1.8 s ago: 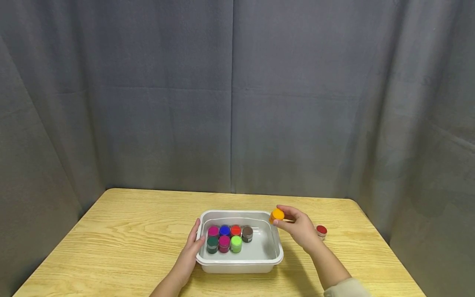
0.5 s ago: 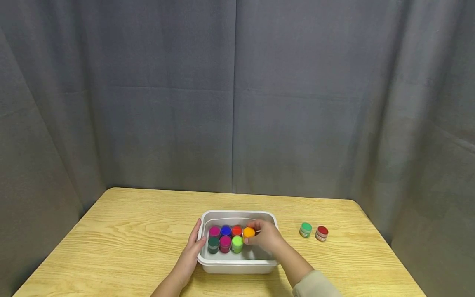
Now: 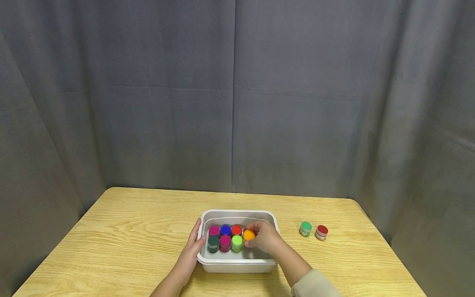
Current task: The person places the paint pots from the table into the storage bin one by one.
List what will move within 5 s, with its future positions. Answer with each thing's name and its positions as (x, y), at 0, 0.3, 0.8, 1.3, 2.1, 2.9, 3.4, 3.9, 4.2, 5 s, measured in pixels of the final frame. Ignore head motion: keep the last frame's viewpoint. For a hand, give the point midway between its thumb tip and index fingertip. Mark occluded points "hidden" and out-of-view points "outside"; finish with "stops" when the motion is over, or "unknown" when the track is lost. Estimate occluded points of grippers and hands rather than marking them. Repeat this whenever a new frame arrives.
right hand: (246, 233) (246, 234) (246, 237) (247, 231) (262, 214) (296, 209) (311, 213) (317, 221) (317, 223) (316, 216)

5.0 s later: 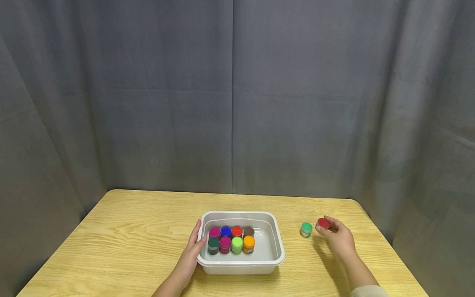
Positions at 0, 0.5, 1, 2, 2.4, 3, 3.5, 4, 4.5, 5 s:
dark red paint pot: (323, 224) (306, 218) (278, 220) (233, 239) (230, 247) (230, 250) (229, 253) stops
right hand: (316, 217) (301, 211) (273, 214) (230, 234) (228, 243) (229, 246) (229, 247) (229, 244) (243, 229) (265, 214)

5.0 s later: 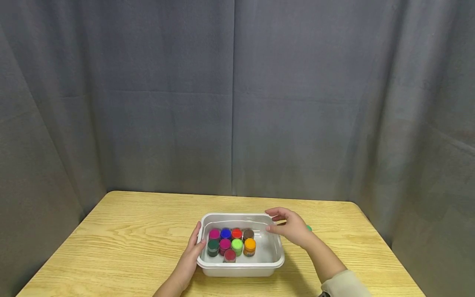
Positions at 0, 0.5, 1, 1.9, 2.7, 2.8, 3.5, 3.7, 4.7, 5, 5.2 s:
mint green paint pot: (309, 229) (309, 229) (309, 229) (306, 231) (302, 217) (300, 215) (271, 217) (262, 220) (242, 245) (243, 249) (242, 250)
right hand: (265, 216) (287, 213) (300, 217) (301, 223) (297, 210) (294, 209) (267, 210) (258, 213) (239, 241) (239, 245) (239, 245)

